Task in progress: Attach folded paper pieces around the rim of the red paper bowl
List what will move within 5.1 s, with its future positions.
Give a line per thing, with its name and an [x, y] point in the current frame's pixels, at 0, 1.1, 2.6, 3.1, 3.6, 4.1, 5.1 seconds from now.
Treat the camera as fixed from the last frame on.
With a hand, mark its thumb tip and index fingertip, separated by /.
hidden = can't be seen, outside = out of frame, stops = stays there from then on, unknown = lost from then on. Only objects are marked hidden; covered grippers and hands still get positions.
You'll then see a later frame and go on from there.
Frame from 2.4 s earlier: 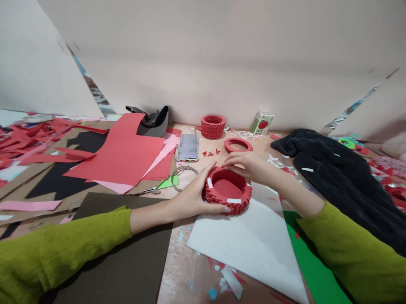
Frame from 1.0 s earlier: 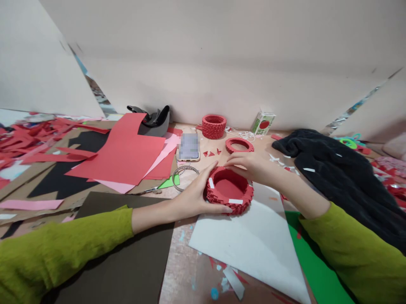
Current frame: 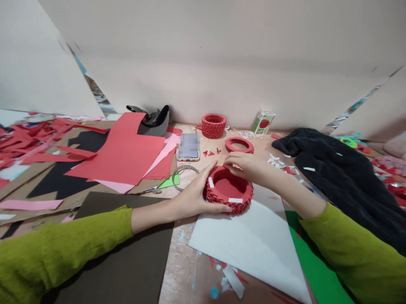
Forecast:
right hand: [229, 166]/[228, 172] [223, 169]/[225, 168] [227, 166]/[226, 172] [226, 166]/[226, 172] [229, 167]/[226, 171] [230, 162]/[230, 165] [238, 156]/[236, 159]

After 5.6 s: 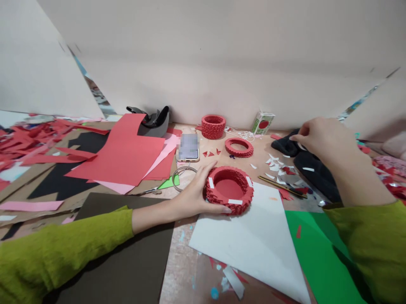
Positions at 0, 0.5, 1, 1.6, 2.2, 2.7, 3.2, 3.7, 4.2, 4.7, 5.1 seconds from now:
right hand: [295, 136]/[300, 142] [237, 167]/[226, 165] [229, 170]/[226, 173] [230, 167]/[227, 173] [230, 167]/[227, 173] [225, 172]/[226, 172] [226, 172]/[228, 173] [226, 172]/[228, 172] [228, 169]/[225, 173] stops

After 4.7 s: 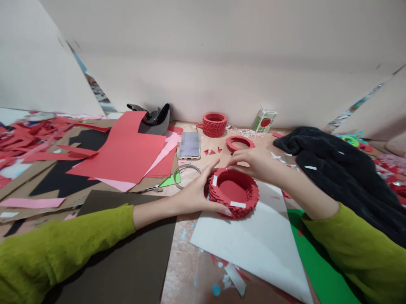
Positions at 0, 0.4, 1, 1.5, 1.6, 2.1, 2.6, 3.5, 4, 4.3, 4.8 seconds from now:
right hand: [231, 167]/[228, 172] [231, 166]/[229, 173] [231, 167]/[229, 172] [230, 167]/[228, 173] [230, 167]/[229, 173] [231, 167]/[228, 171] [275, 131]/[274, 136] [228, 180]/[215, 180] [231, 164]/[227, 169] stops

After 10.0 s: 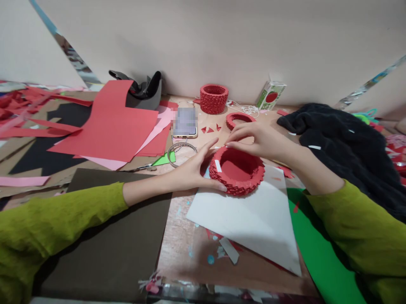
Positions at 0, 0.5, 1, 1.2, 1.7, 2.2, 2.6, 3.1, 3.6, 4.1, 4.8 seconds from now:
right hand: [229, 145]/[227, 150] [229, 144]/[226, 151] [229, 146]/[229, 156] [231, 145]/[230, 153] [230, 147]/[226, 156] [231, 145]/[225, 154] [231, 148]/[231, 158] [232, 146]/[226, 153] [231, 148]/[231, 157] [230, 145]/[227, 151] [231, 143]/[228, 152]

